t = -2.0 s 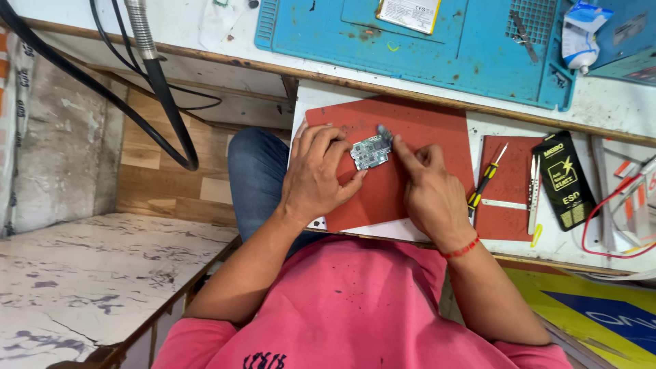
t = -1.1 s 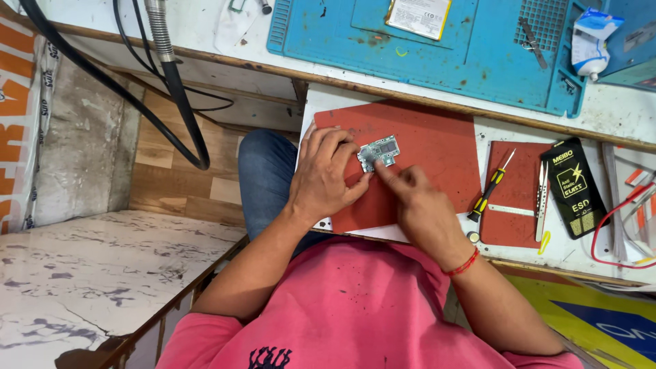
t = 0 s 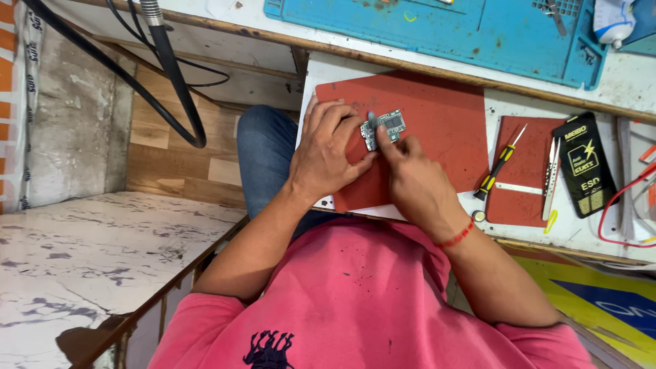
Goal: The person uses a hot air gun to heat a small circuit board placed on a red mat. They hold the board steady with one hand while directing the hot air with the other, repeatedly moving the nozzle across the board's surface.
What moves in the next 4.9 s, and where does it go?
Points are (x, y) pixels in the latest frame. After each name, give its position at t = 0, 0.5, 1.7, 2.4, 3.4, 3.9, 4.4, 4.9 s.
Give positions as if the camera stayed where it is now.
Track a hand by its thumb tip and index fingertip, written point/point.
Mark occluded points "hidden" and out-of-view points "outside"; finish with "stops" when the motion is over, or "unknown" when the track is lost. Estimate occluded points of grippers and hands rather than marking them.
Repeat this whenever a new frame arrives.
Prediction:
teal and purple toothbrush: (374, 124) (386, 124) (399, 113) (399, 113) (397, 110) (405, 118) (404, 120) (393, 132)
small circuit board: (383, 129) (381, 131) (381, 132) (381, 133) (382, 131) (387, 138) (386, 140) (385, 143)
right hand: (404, 171)/(385, 134) (416, 165)/(393, 131) (421, 158)/(406, 122) (422, 158)/(405, 124) (423, 153)/(404, 119) (430, 164)/(412, 127) (430, 165)/(413, 130) (419, 175)/(400, 140)

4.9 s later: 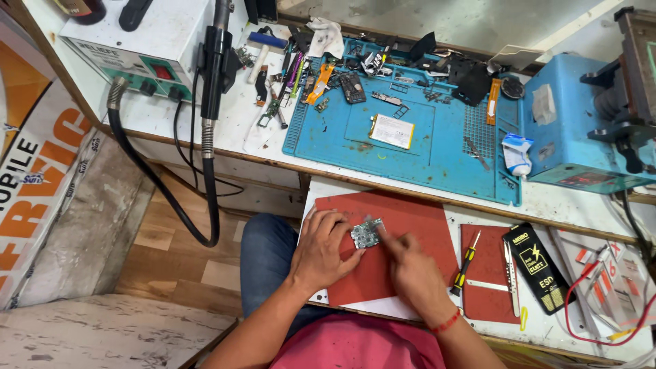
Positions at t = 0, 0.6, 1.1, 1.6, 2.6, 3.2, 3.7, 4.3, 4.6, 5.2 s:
teal and purple toothbrush: (374, 224) (374, 225) (374, 226) (367, 232) (362, 233) (376, 216) (376, 221) (372, 225) (368, 229) (379, 212)
right hand: (398, 262)/(380, 231) (400, 258)/(381, 228) (400, 263)/(382, 230) (396, 263)/(373, 229) (391, 261)/(367, 231) (397, 249)/(379, 218) (401, 254)/(381, 225) (401, 259)/(378, 231) (397, 260)/(376, 229) (401, 252)/(387, 220)

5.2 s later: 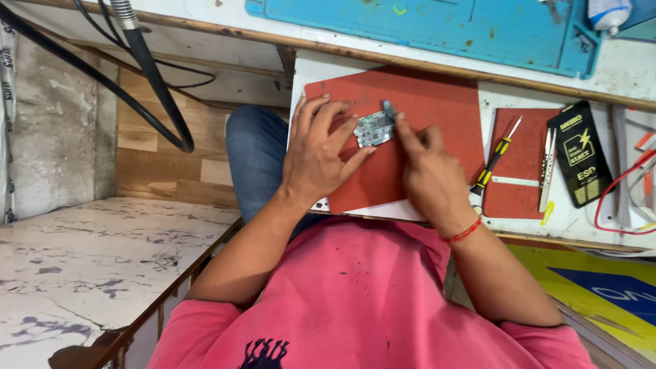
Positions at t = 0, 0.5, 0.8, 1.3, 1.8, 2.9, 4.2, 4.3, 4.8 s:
teal and purple toothbrush: (392, 112) (390, 108) (376, 129) (372, 132) (373, 134) (374, 134) (384, 122) (383, 125) (380, 126)
right hand: (418, 160)/(401, 121) (416, 153)/(398, 118) (409, 164)/(381, 129) (409, 164)/(378, 131) (410, 168)/(380, 133) (410, 169)/(380, 134) (411, 158)/(389, 126) stops

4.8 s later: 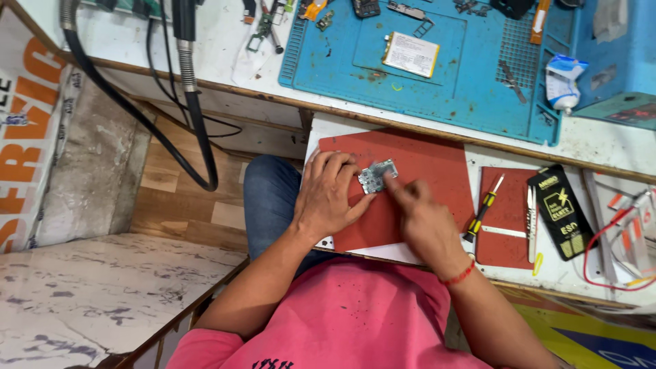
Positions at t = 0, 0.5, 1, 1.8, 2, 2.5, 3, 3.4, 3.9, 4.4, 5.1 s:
teal and purple toothbrush: (382, 173) (394, 170) (384, 165) (375, 183) (392, 162) (399, 158) (392, 160) (371, 180) (373, 178) (373, 181) (382, 172)
right hand: (412, 208)/(389, 175) (418, 208)/(400, 170) (411, 203)/(391, 173) (410, 213)/(382, 181) (417, 203)/(399, 169) (421, 194)/(406, 165) (420, 201)/(401, 168) (406, 211)/(378, 180) (405, 206)/(379, 175) (405, 211)/(380, 180) (414, 208)/(387, 173)

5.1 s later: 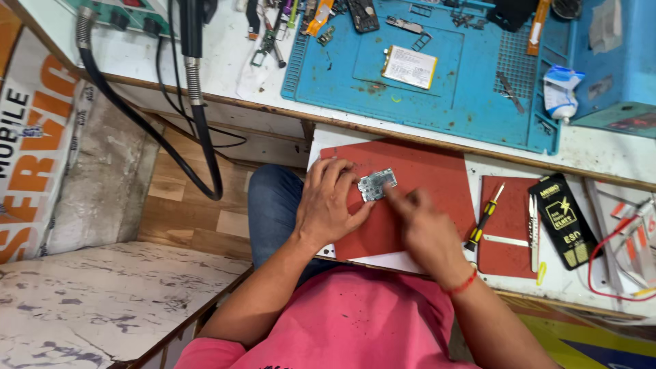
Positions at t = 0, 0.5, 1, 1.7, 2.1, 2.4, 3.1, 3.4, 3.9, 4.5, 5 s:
teal and purple toothbrush: (382, 182) (378, 184) (381, 184) (392, 169) (372, 192) (381, 181) (369, 191) (378, 188) (373, 190) (391, 169) (392, 168)
right hand: (414, 218)/(387, 183) (410, 218)/(384, 185) (411, 219)/(389, 186) (414, 205)/(397, 175) (409, 223)/(381, 191) (410, 216)/(390, 185) (407, 222)/(375, 191) (409, 222)/(384, 188) (408, 223)/(381, 191) (416, 208)/(398, 177) (409, 203)/(398, 178)

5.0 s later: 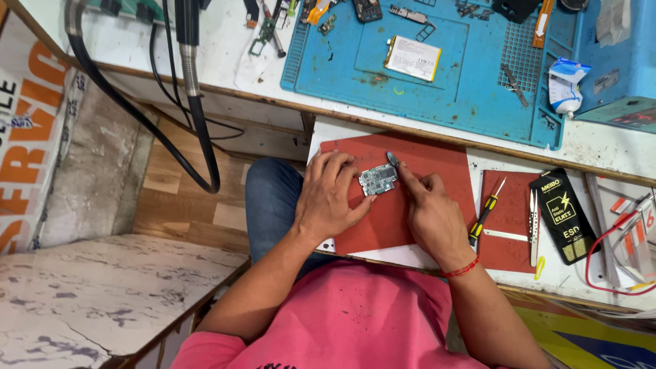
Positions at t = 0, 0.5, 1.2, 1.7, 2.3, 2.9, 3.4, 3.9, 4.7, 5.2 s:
teal and purple toothbrush: (395, 162) (392, 163) (381, 174) (416, 184) (452, 188) (463, 197) stops
black hot air gun with hose: (188, 21) (188, 21) (188, 21) (188, 21) (148, 59) (362, 205) (336, 192) (344, 196) (350, 209) (336, 196)
left hand: (371, 198)/(356, 171) (372, 197)/(358, 170) (371, 200)/(360, 171) (356, 188)/(342, 165) (199, 39)/(176, 12) (360, 239)/(326, 191) (334, 188)/(327, 172) (343, 191)/(335, 174) (351, 204)/(345, 188) (335, 187)/(331, 172)
right hand: (412, 198)/(401, 172) (414, 199)/(399, 168) (403, 212)/(384, 177) (431, 212)/(415, 177) (448, 194)/(466, 163) (381, 206)/(387, 179) (422, 211)/(441, 181) (417, 211)/(417, 193) (416, 207)/(415, 194) (396, 198)/(401, 158)

